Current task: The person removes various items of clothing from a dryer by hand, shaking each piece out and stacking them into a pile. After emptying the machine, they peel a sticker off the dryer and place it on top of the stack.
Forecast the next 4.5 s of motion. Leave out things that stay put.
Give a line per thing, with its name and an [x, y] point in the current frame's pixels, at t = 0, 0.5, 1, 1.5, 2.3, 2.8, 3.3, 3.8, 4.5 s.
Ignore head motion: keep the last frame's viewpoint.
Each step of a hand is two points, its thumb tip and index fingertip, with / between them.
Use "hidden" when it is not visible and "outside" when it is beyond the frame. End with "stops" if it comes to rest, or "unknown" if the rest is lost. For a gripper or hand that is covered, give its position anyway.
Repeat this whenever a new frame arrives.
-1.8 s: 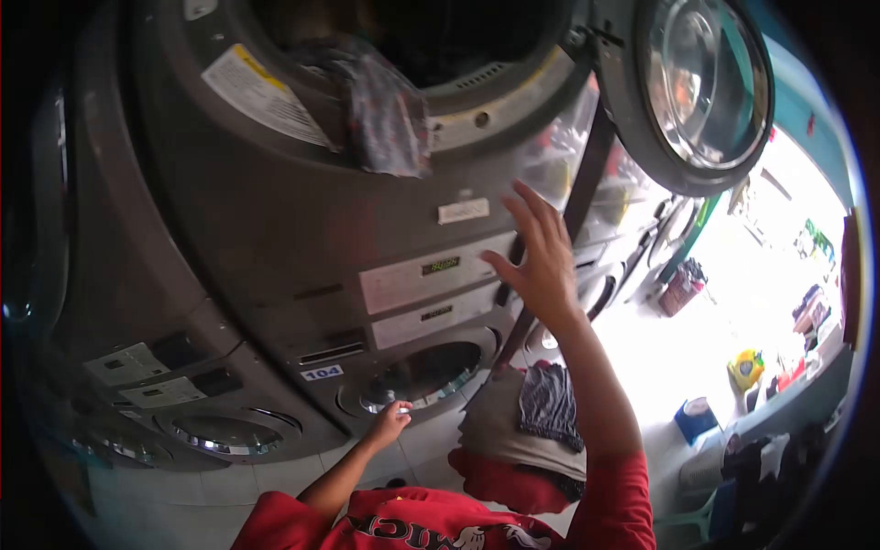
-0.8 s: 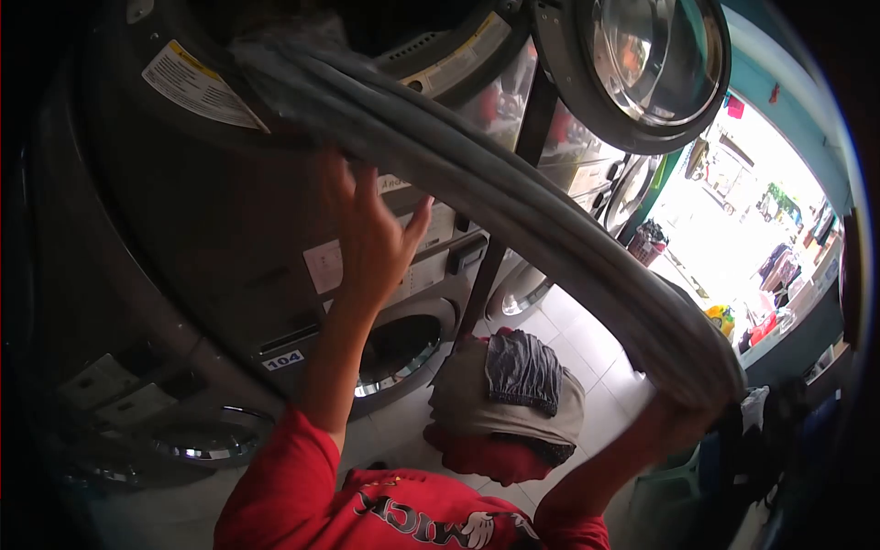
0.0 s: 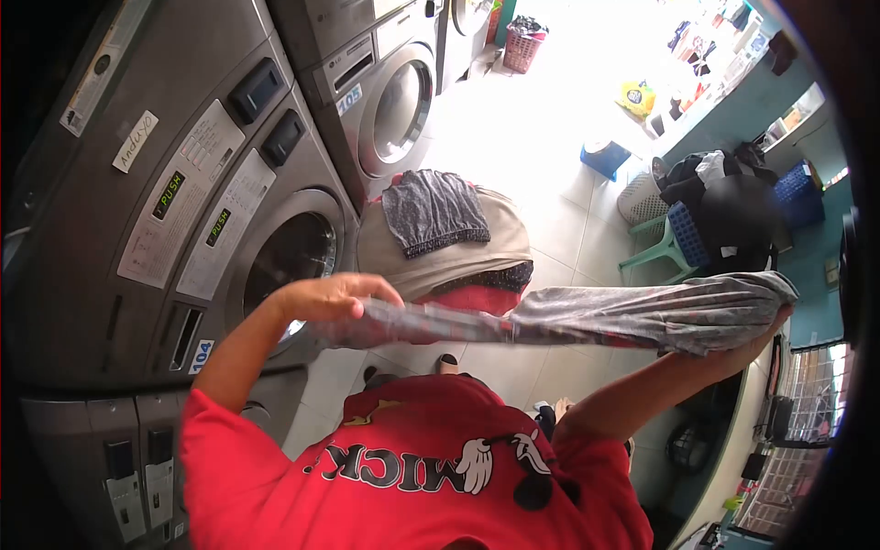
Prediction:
grey patterned garment: [564, 319] [477, 283] [511, 88] [451, 250] [433, 252] stops
teal green shirt: hidden hidden hidden hidden hidden hidden hidden [295, 36] [432, 188]
left hand: [371, 297]/[390, 303] [378, 254]/[388, 250] [302, 39]/[306, 37] [376, 306]/[377, 305] [329, 361]/[330, 357] [298, 356]/[298, 350] [228, 229]/[199, 195] [193, 53]/[222, 28] [411, 180]/[423, 169]
right hand: [783, 308]/[775, 280] [698, 155]/[695, 152] [714, 100]/[710, 97] [585, 300]/[586, 295] [105, 33]/[112, 23] unknown

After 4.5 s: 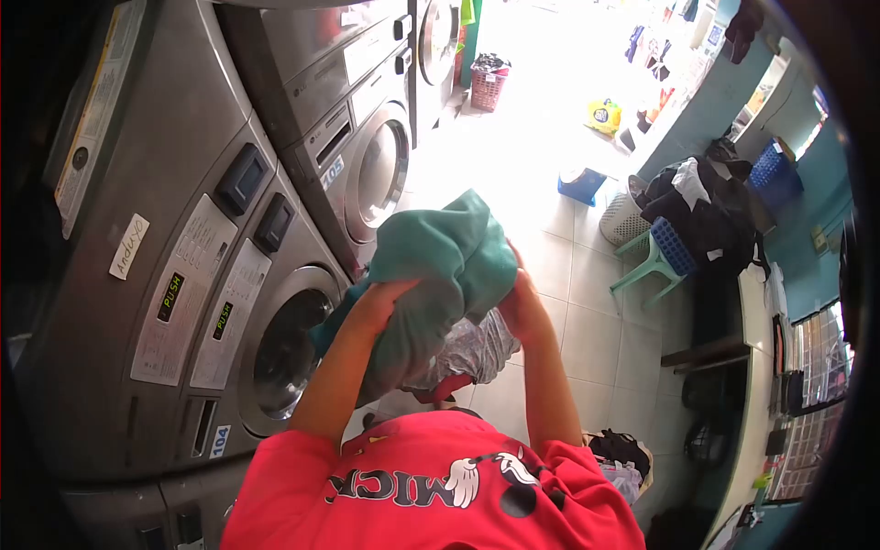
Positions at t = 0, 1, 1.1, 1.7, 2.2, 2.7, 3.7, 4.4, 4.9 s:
teal green shirt: [433, 275] [402, 300] [406, 309] [442, 239] [477, 307] [461, 250] [449, 345] stops
large black garment: hidden hidden hidden hidden hidden hidden hidden [123, 153] outside
left hand: [413, 273]/[421, 257] [370, 303]/[353, 296] [389, 304]/[366, 285] [348, 270]/[336, 258] [326, 290]/[311, 268] [295, 156]/[309, 163] [350, 430]/[347, 422] [317, 458]/[311, 452] [230, 359]/[208, 324]
right hand: [516, 270]/[500, 239] [442, 239]/[442, 239] [424, 246]/[422, 248] [567, 126]/[560, 132] [778, 211]/[774, 149] [687, 80]/[682, 73] [547, 283]/[543, 277] unknown

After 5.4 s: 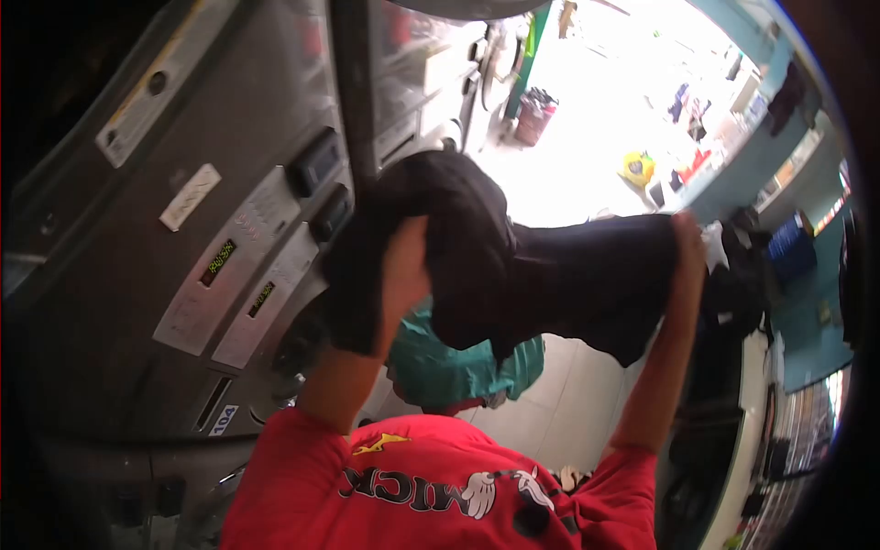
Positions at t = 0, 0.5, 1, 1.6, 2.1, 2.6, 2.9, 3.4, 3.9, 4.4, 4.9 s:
large black garment: [502, 268] [516, 292] [513, 290] [502, 274] [454, 329] stops
grey and white sock: hidden hidden hidden [546, 360] [546, 360] [546, 360] [546, 360] [546, 360] [548, 355] [529, 287] [481, 303]
left hand: [418, 200]/[453, 194] [424, 217]/[441, 218] [398, 197]/[413, 196] [369, 222]/[376, 223] [354, 372]/[355, 370] [405, 412]/[403, 409] [437, 435]/[426, 422] [440, 433]/[422, 422] [444, 431]/[430, 422] [390, 426]/[386, 421] [388, 424]/[386, 417]
right hand: [679, 217]/[670, 229] [655, 323]/[649, 302] [683, 285]/[680, 265] [637, 313]/[641, 288] [552, 412]/[554, 407] [540, 396]/[537, 392] [542, 382]/[540, 375] [534, 371]/[535, 366] [547, 357]/[550, 356] [523, 318]/[525, 302] [462, 412]/[460, 408]

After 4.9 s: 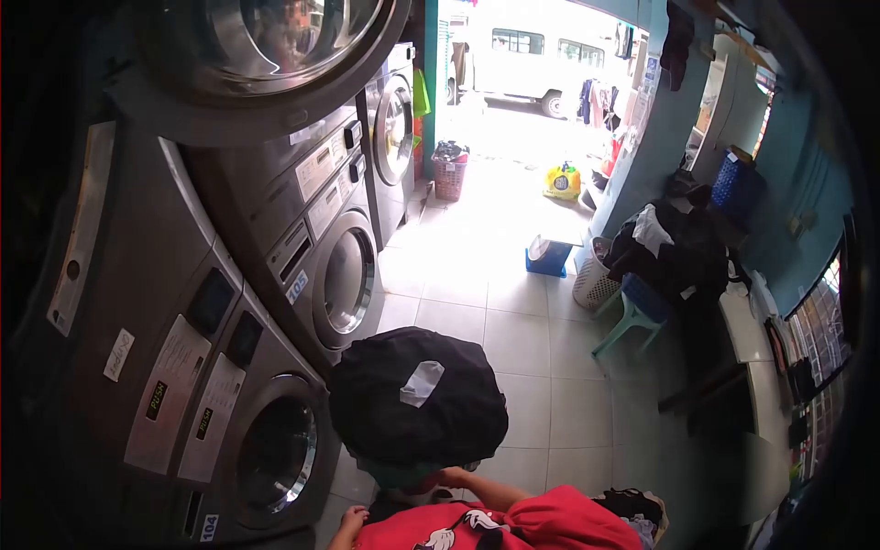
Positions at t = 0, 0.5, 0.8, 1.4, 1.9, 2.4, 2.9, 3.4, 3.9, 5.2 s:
olive shirt: hidden hidden hidden hidden hidden hidden [321, 274] [320, 324] [354, 403] [402, 402]
left hand: [363, 510]/[362, 504] [216, 479]/[205, 465] [101, 496]/[81, 483] [80, 453]/[71, 438] [93, 470]/[86, 458] [95, 299]/[29, 274] [189, 182]/[204, 164] [131, 213]/[147, 201] [205, 330]/[211, 329] [321, 453]/[322, 449]
right hand: [433, 484]/[430, 481] [284, 372]/[277, 368] [57, 274]/[40, 270] [100, 137]/[102, 129] unknown

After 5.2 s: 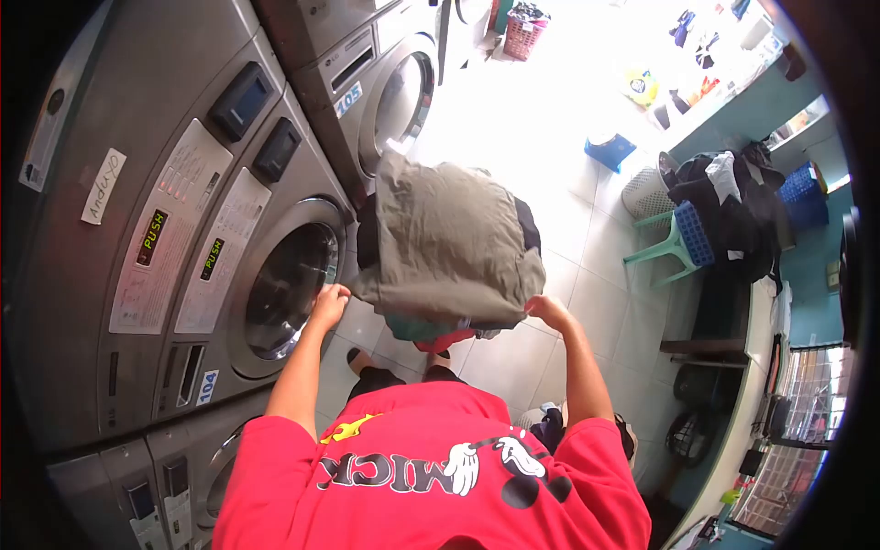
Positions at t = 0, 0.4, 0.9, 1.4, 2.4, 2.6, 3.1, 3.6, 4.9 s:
olive shirt: [447, 247] [131, 278] stops
striped garment: hidden hidden hidden hidden [556, 33] [513, 216] [482, 273] [429, 223] [474, 200]
left hand: [344, 295]/[346, 290] [157, 289]/[146, 268] [75, 401]/[65, 395] [80, 379]/[67, 364] unknown
right hand: [535, 304]/[530, 304] outside unknown

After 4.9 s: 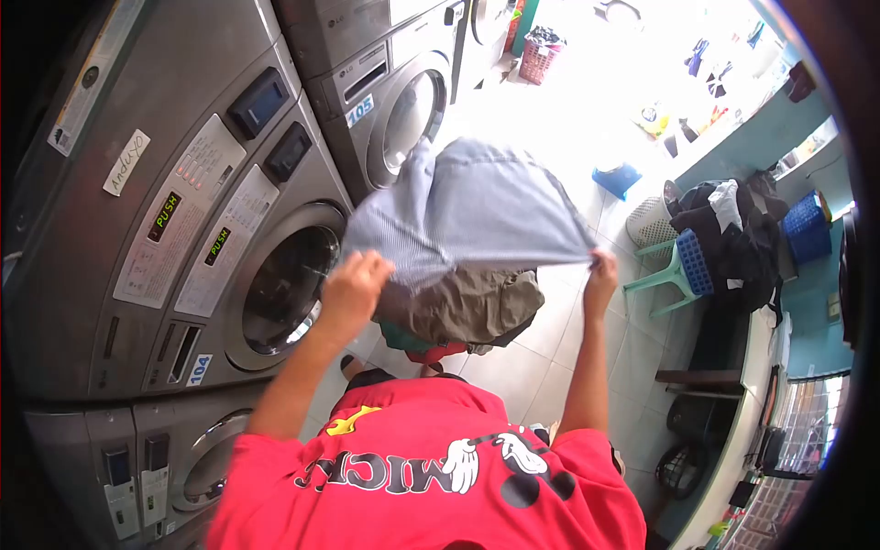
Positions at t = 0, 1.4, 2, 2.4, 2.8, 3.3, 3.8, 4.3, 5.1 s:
striped garment: [467, 213] [246, 269] stops
small black garment: hidden hidden hidden hidden [485, 236] [437, 281] [410, 294] [405, 192] hidden
left hand: [376, 280]/[388, 269] [255, 362]/[258, 351] [277, 331]/[292, 316] [211, 274]/[224, 202] [392, 217]/[398, 192] [442, 297]/[454, 279] [372, 302]/[374, 286] [318, 303]/[323, 294] [229, 313]/[234, 301]
right hand: [597, 261]/[592, 253] [63, 118]/[75, 87] unknown

